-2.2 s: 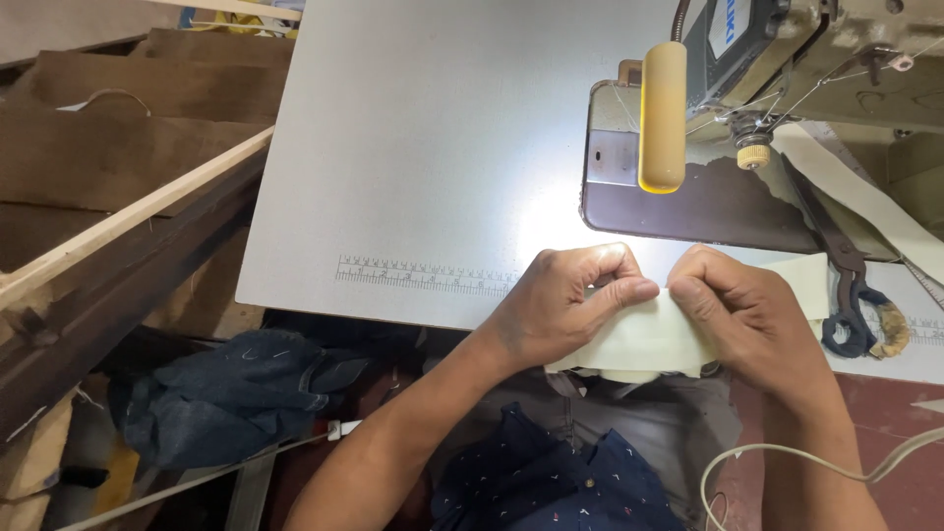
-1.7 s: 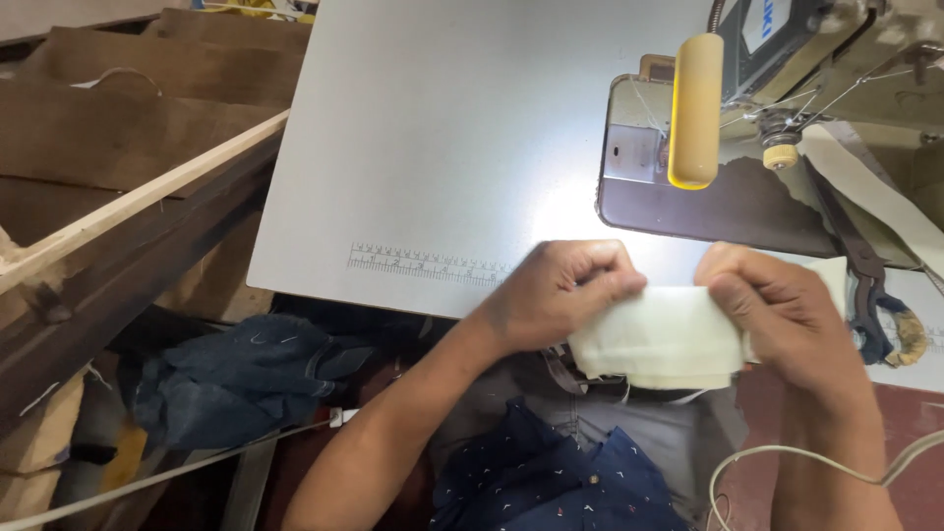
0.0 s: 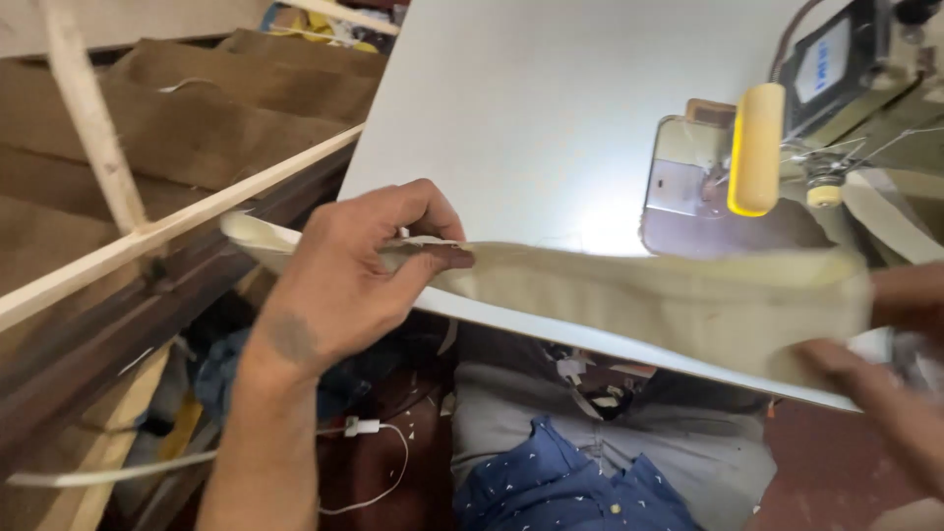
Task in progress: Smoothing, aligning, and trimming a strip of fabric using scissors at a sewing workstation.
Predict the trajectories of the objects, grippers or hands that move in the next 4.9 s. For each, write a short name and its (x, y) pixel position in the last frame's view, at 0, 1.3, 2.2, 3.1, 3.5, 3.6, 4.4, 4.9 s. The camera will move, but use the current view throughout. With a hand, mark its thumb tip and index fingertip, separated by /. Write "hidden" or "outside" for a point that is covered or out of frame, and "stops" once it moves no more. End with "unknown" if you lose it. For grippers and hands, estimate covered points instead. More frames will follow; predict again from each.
cream fabric strip: (575, 288) (570, 165) (565, 173) (565, 179) (560, 164) (555, 160) (550, 154) (548, 152)
left hand: (462, 250)/(459, 248) (644, 280)/(657, 264) (683, 281)/(669, 271) (681, 259)/(688, 241) (680, 236)/(678, 219) (676, 226)/(672, 214) (692, 227)/(686, 206) (691, 223)/(683, 207)
right hand: (779, 356)/(788, 330) (666, 303)/(685, 288) (687, 280)/(705, 281) (707, 272)/(723, 282) (703, 257)/(722, 262) (700, 254)/(723, 254) (697, 277)/(710, 241) (676, 281)/(679, 245)

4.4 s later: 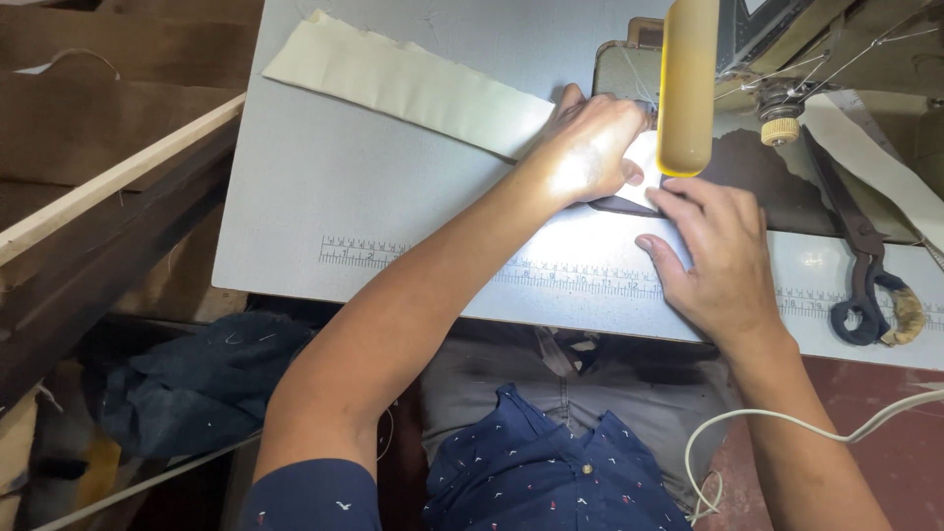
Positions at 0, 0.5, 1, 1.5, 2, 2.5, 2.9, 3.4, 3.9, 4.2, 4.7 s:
cream fabric strip: (469, 108) (466, 105) (464, 103) (466, 101) (467, 109) (462, 89) (464, 81) stops
left hand: (638, 176)/(631, 152) (637, 172)/(627, 153) (632, 174)/(638, 146) (632, 181)/(626, 162) (631, 199)/(639, 166) (622, 180)/(637, 147) (625, 171)/(636, 141) stops
right hand: (643, 237)/(654, 195) (621, 244)/(621, 203) (652, 214)/(646, 191) (658, 218)/(654, 198) (663, 218)/(668, 198) (659, 208)/(669, 188) (667, 197)/(668, 167) (667, 199)/(669, 174) (655, 226)/(667, 201) (657, 229)/(657, 201) (667, 215)/(659, 195)

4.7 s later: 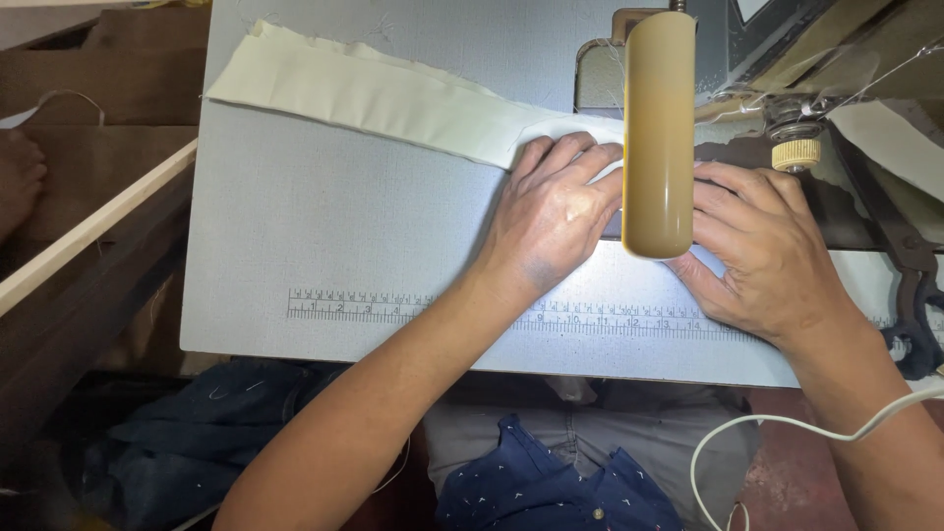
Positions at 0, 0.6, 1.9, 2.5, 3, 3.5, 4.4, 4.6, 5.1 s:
cream fabric strip: (428, 111) (428, 104) (428, 82) (427, 69) (428, 63) (420, 70) (613, 361) (628, 370) (615, 376)
left hand: (618, 195)/(619, 180) (618, 178)/(627, 163) (596, 190)/(627, 175) (596, 168)/(631, 152) (588, 165)/(631, 143) (560, 154)/(559, 89) (617, 265)/(593, 179) (586, 259)/(568, 191) (575, 269)/(568, 199)
right hand: (669, 242)/(658, 219) (662, 238)/(661, 206) (684, 215)/(663, 191) (682, 211)/(673, 179) (795, 224)/(799, 166) (882, 392)/(830, 354) (640, 433)/(610, 387) (654, 420)/(637, 390) (649, 412)/(617, 389)

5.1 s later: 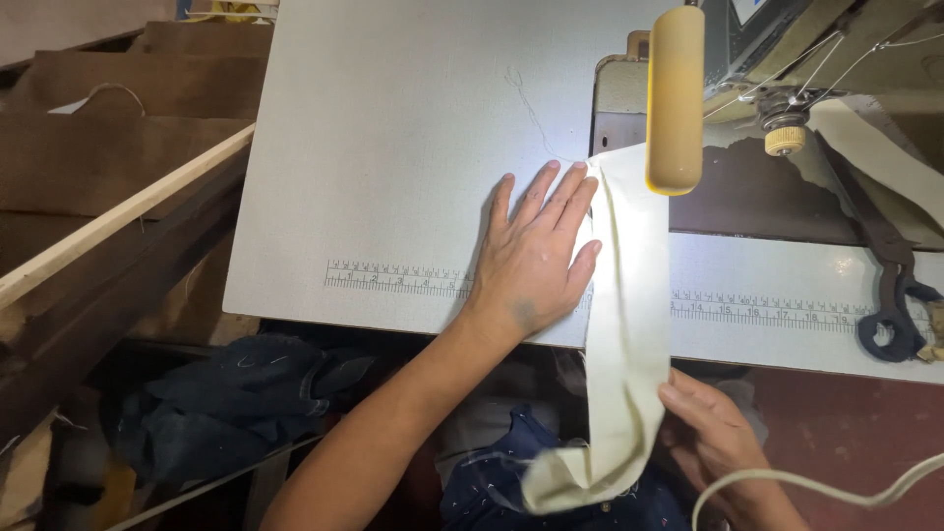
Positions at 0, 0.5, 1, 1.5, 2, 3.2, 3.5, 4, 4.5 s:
cream fabric strip: (627, 348) (639, 334) (621, 326) (621, 315) (624, 301) (627, 296) (630, 290) (632, 278) (631, 257)
left hand: (595, 244)/(591, 181) (590, 240)/(608, 195) (597, 211)/(600, 169) (597, 212)/(599, 174) (601, 209)/(600, 174) (608, 233)/(606, 184) (606, 234)/(624, 185) (608, 224)/(622, 179) (607, 202)/(624, 162)
right hand: (657, 388)/(626, 369) (681, 267)/(692, 209) (649, 263)/(654, 214) (656, 268)/(659, 226) (658, 259)/(664, 232) (660, 277)/(661, 232) (660, 275)/(663, 236) (661, 265)/(668, 242) (664, 248)/(668, 211)

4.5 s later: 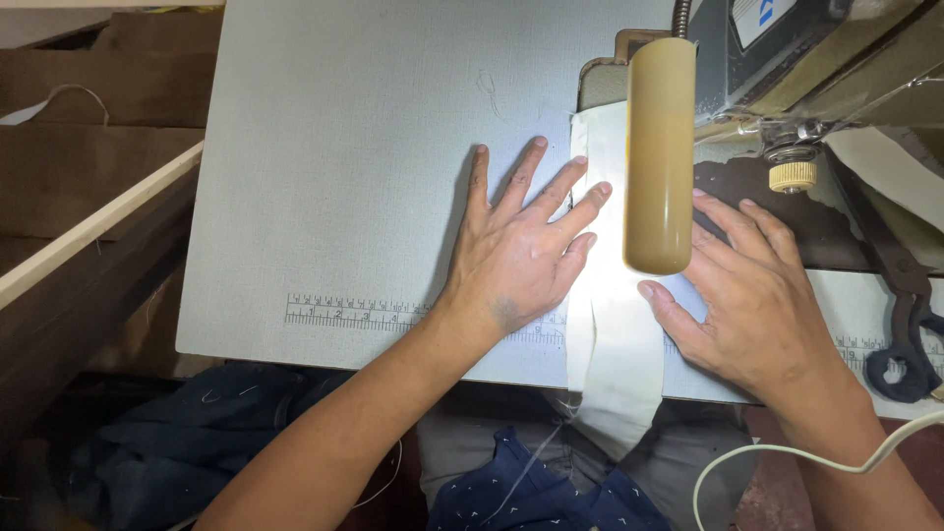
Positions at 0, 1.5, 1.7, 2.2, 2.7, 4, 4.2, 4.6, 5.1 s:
cream fabric strip: (615, 295) (616, 274) (614, 269) (613, 261) (615, 259) (611, 256) (613, 252) (614, 232) (614, 203)
left hand: (589, 235)/(607, 190) (620, 267)/(614, 203) (619, 253)/(615, 194) (588, 299)/(582, 234) (588, 314)/(579, 273) (586, 290)/(585, 252) (586, 285)/(585, 246) (585, 260)/(584, 222) (596, 267)/(590, 213)
right hand: (652, 284)/(656, 242) (650, 303)/(662, 282) (651, 294)/(657, 261) (652, 324)/(651, 270) (647, 335)/(647, 284) (643, 319)/(646, 272) (643, 311)/(650, 272) (648, 286)/(657, 252) (643, 304)/(653, 262)

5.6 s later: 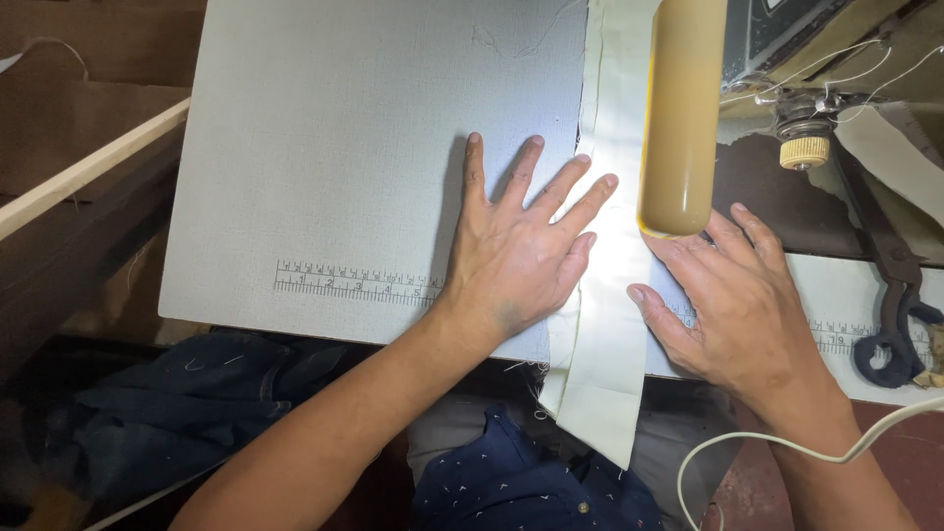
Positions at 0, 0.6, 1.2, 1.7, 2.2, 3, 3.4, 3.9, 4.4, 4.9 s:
cream fabric strip: (614, 171) (615, 164) (616, 158) (617, 140) (615, 128) (617, 135) (619, 130) (619, 116) (622, 88) (618, 94)
left hand: (592, 236)/(614, 176) (598, 238)/(615, 175) (597, 233)/(615, 172) (598, 217)/(616, 154) (593, 216)/(601, 162) (585, 215)/(594, 158) (588, 216)/(601, 160) (590, 198)/(601, 146) (594, 178)/(604, 122) (583, 226)/(590, 166)
right hand: (639, 285)/(648, 241) (640, 282)/(647, 237) (639, 281)/(645, 223) (642, 267)/(651, 209) (645, 267)/(659, 239) (644, 286)/(653, 252) (644, 283)/(661, 264) (639, 269)/(647, 214) (647, 252)/(658, 220) (642, 278)/(657, 258)

